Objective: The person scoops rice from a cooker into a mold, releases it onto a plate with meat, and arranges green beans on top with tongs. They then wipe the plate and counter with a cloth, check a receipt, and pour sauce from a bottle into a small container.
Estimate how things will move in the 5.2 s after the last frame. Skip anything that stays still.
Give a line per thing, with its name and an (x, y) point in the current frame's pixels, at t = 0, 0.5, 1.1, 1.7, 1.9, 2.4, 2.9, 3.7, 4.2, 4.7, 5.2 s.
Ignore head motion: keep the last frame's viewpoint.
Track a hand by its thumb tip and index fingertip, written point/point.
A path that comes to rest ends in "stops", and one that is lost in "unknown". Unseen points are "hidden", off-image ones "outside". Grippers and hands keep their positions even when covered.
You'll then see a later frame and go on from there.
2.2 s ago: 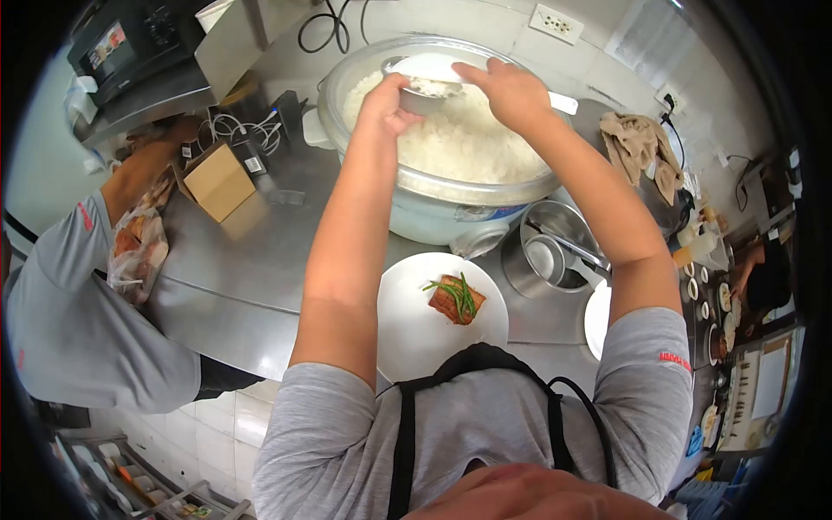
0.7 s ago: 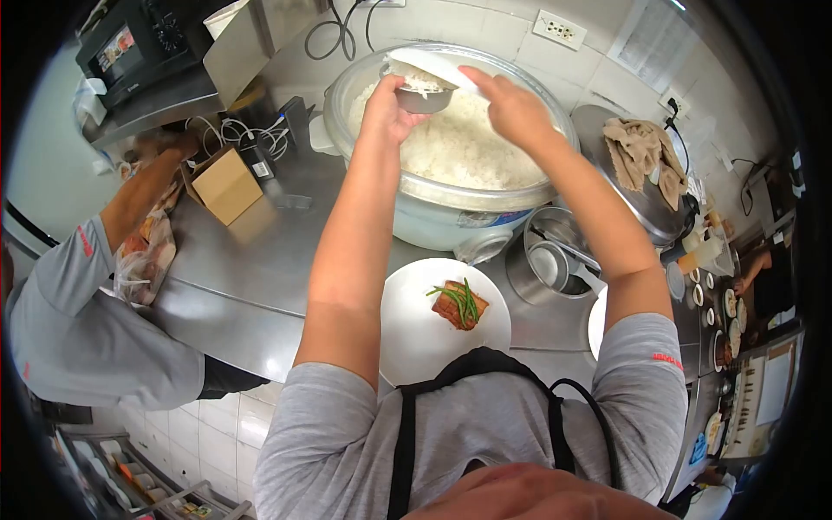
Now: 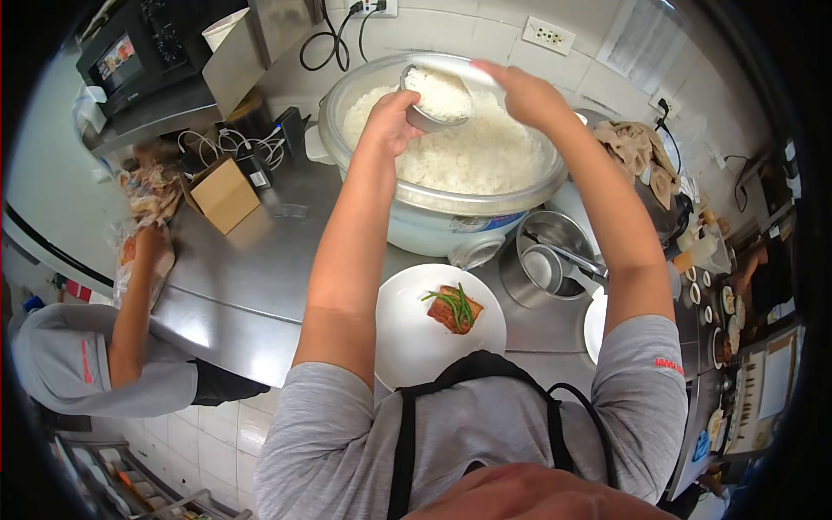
round metal rice mold: (435, 100) (418, 85) (525, 164) (531, 166) (530, 170) (526, 159) (483, 305) (418, 347) (503, 290) (527, 291) (562, 252)
flat metal mold disc: hidden hidden hidden hidden hidden hidden hidden (419, 341) (426, 343) (523, 287) (555, 260)
white plastic rice paddle: (478, 75) (462, 90) (594, 151) (585, 170) (574, 171) (627, 209) (572, 253) stops
left hand: (414, 92)/(423, 90) (413, 90)/(412, 83) (499, 134)/(509, 139) (499, 127)/(511, 143) (497, 126)/(510, 142) (497, 125)/(507, 138) (455, 272)/(467, 267) (371, 348)/(366, 332) (433, 370)/(432, 363) (471, 291)/(461, 274) (436, 301)/(439, 284)
right hand: (518, 95)/(479, 63) (471, 126)/(469, 81) (610, 174)/(609, 137) (602, 187)/(577, 173) (597, 181)/(572, 167) (648, 212)/(640, 180) (539, 286)/(491, 297) (442, 368)/(430, 357) (518, 306)/(520, 274) (563, 285)/(539, 281) (571, 238)/(579, 223)

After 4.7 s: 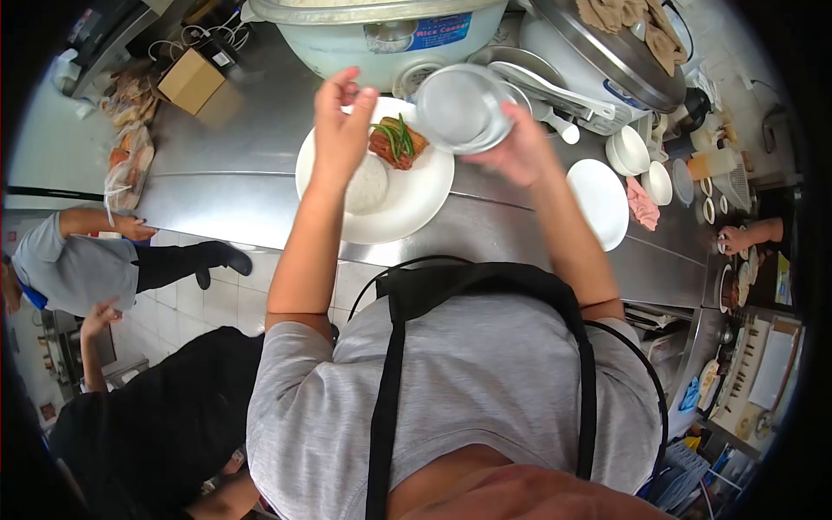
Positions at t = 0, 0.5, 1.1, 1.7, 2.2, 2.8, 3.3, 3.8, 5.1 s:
round metal rice mold: (464, 110) (509, 69) (504, 100) stops
flat metal mold disc: (458, 105) (500, 78) (502, 101) stops
bunch of green beans: (395, 136) (395, 136) (395, 136) (395, 136) (395, 136) (395, 136) (395, 136) (395, 136) (359, 182)
metal tongs: (553, 103) (544, 94) (534, 85) (542, 93) (599, 95) (509, 137) (443, 151) (430, 148) (400, 190)
left hand: (368, 93)/(360, 79) (368, 130)/(372, 112) (313, 126)/(309, 112) (295, 140)/(289, 128) (294, 148)/(292, 141) (448, 125)/(419, 138) (372, 61)/(384, 75) (219, 158)/(251, 144) (252, 171)/(278, 163)
right hand: (503, 99)/(478, 100) (514, 50)/(530, 40) (553, 84)/(555, 83) (561, 99)/(561, 91) (621, 121)/(627, 98) (526, 167)/(532, 154) (465, 177)/(471, 161) (449, 172)/(450, 157) (419, 204)/(415, 189)

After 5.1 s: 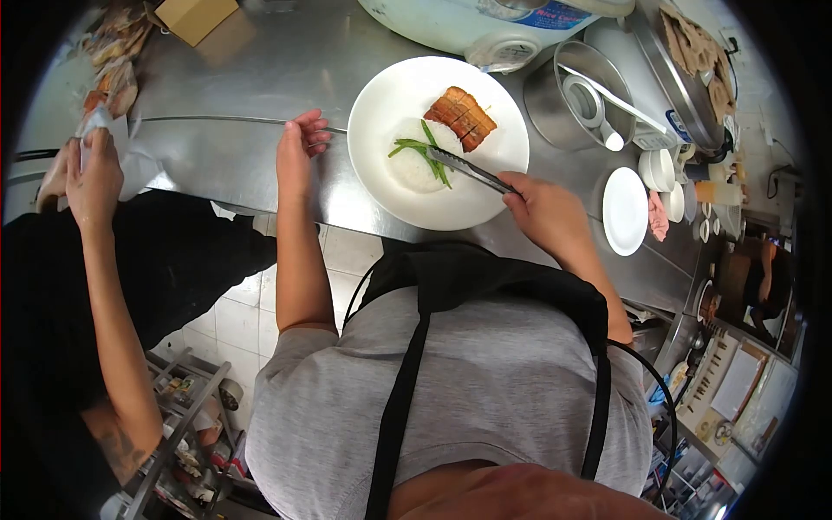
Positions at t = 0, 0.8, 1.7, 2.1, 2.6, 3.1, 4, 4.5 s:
large round white plate with meat: (438, 143) (438, 143) (438, 143) (438, 143) (438, 143) (438, 143) (438, 143) (499, 178)
bunch of green beans: (425, 152) (427, 153) (427, 153) (427, 153) (427, 153) (427, 153) (427, 153) (499, 199)
metal tongs: (474, 172) (479, 138) (484, 139) (613, 83) (617, 96) stops
large metal rice cooker lid: (681, 78) (681, 78) (681, 78) (681, 78) (684, 60) (668, 58) outside outside
beige towel: (698, 55) (698, 55) (698, 55) (698, 55) (707, 59) (686, 56) outside outside
left hand: (286, 119)/(317, 112) (284, 123)/(312, 113) (298, 126)/(319, 116) (300, 123)/(316, 114) (311, 130)/(322, 123) (313, 128)/(318, 125) (311, 135)/(317, 126) unknown
right hand: (511, 198)/(505, 179) (531, 140)/(510, 123) (535, 136)/(519, 128) (656, 113)/(649, 89) (672, 42)/(680, 53) (704, 54)/(713, 56) unknown

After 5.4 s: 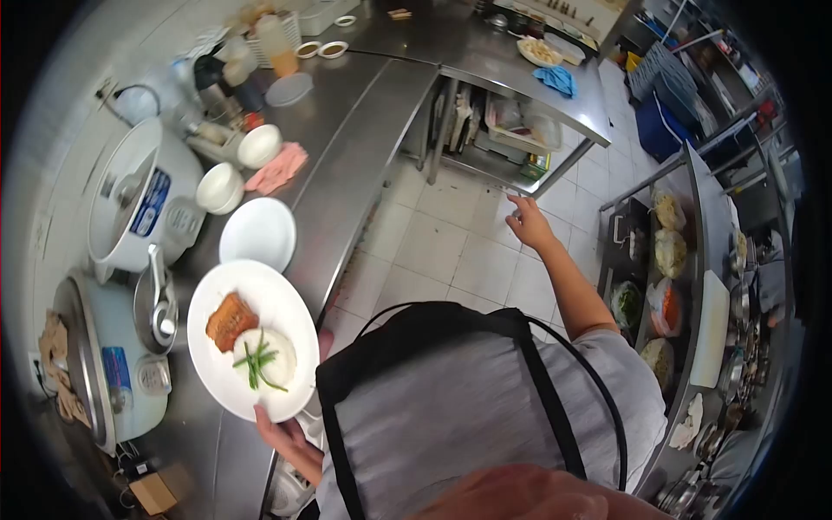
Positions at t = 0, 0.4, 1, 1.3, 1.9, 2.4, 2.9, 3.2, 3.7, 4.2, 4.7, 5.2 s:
large round white plate with meat: (252, 341) (317, 190) (354, 106) (352, 102) (356, 103) (369, 110) (370, 110) (367, 104) (366, 94) (358, 88) (357, 82) (355, 79)
bunch of green beans: (257, 361) (321, 194) (356, 103) (355, 100) (355, 104) (361, 111) (360, 113) (362, 107) (362, 97) (357, 90) (366, 77) (366, 73)
blue cloth: (556, 81) (556, 81) (556, 81) (551, 77) (469, 47) (412, 63) (403, 65) (445, 54) (396, 87) (412, 92) (425, 77) (425, 68)
left hand: (255, 406)/(256, 390) (301, 238)/(302, 234) (329, 119)/(334, 124) (327, 113)/(333, 122) (313, 102)/(304, 113) (319, 92)/(315, 100) (317, 96)/(314, 103) (316, 97)/(314, 102) (314, 94)/(313, 98) (311, 98)/(312, 102) (344, 105)/(341, 109) (363, 98)/(358, 107)
right hand: (509, 219)/(511, 197) (514, 138)/(513, 132) (571, 98)/(583, 99) (573, 86)/(576, 88) (463, 30)/(455, 34) (379, 51)/(373, 53) (396, 62)/(395, 66) (428, 51)/(428, 56) (404, 83)/(403, 87) (396, 85)/(392, 91) (411, 65)/(406, 71) (417, 58)/(411, 64)

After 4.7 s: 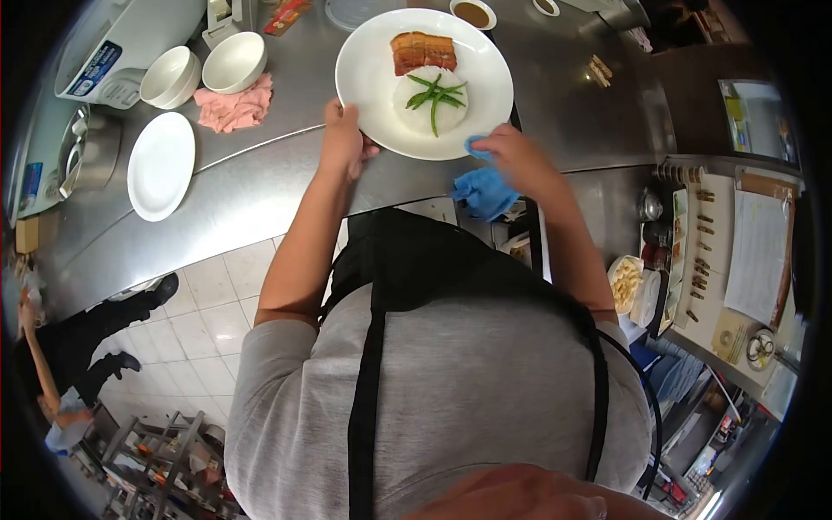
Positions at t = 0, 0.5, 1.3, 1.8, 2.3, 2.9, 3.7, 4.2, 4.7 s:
bunch of green beans: (435, 94) (441, 91) (463, 88) (468, 75) (468, 75) (470, 78) (456, 63) (443, 49) (440, 49)
blue cloth: (485, 186) (491, 186) (523, 138) (470, 178) (451, 188) (476, 179) (394, 185) (419, 186) (413, 187)
left hand: (354, 105)/(356, 100) (380, 123)/(372, 120) (373, 120)/(377, 112) (387, 250)/(408, 222) (322, 130)/(331, 129) (364, 38)/(365, 39) (366, 113)/(373, 120) (355, 89)/(358, 96) (359, 91)/(362, 94)
right hand: (494, 154)/(478, 150) (503, 163)/(486, 160) (528, 108)/(511, 102) (468, 146)/(465, 143) (463, 169)/(451, 162) (490, 145)/(478, 141) (393, 163)/(392, 151) (423, 147)/(417, 137) (407, 142)/(413, 137)

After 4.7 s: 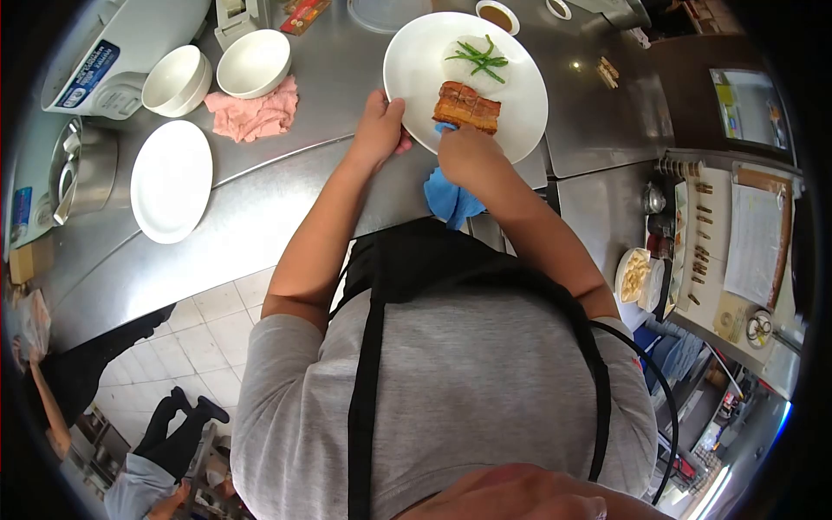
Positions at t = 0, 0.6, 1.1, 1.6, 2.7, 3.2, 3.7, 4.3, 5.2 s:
large round white plate with meat: (465, 90) (467, 90) (467, 90) (467, 90) (503, 103) (416, 109) (408, 128) (405, 122) (535, 149)
bunch of green beans: (480, 58) (481, 58) (481, 58) (481, 58) (521, 61) (437, 70) (432, 97) (427, 93) (558, 132)
blue cloth: (451, 195) (483, 192) (433, 177) (533, 181) hidden (491, 95) (437, 59) (463, 57) (463, 57)
left hand: (401, 99)/(401, 102) (409, 123)/(389, 88) (383, 134)/(384, 122) (346, 149)/(352, 142) (409, 137)/(408, 98) (325, 164)/(324, 117) (329, 158)/(337, 124) (323, 146)/(331, 116) (475, 142)/(479, 115)
right hand: (449, 152)/(451, 146) (501, 172)/(483, 162) (441, 143)/(418, 133) (561, 155)/(559, 144) (494, 99)/(473, 81) (501, 55)/(478, 55) (433, 51)/(418, 37) (457, 33)/(462, 22) (613, 119)/(613, 107)

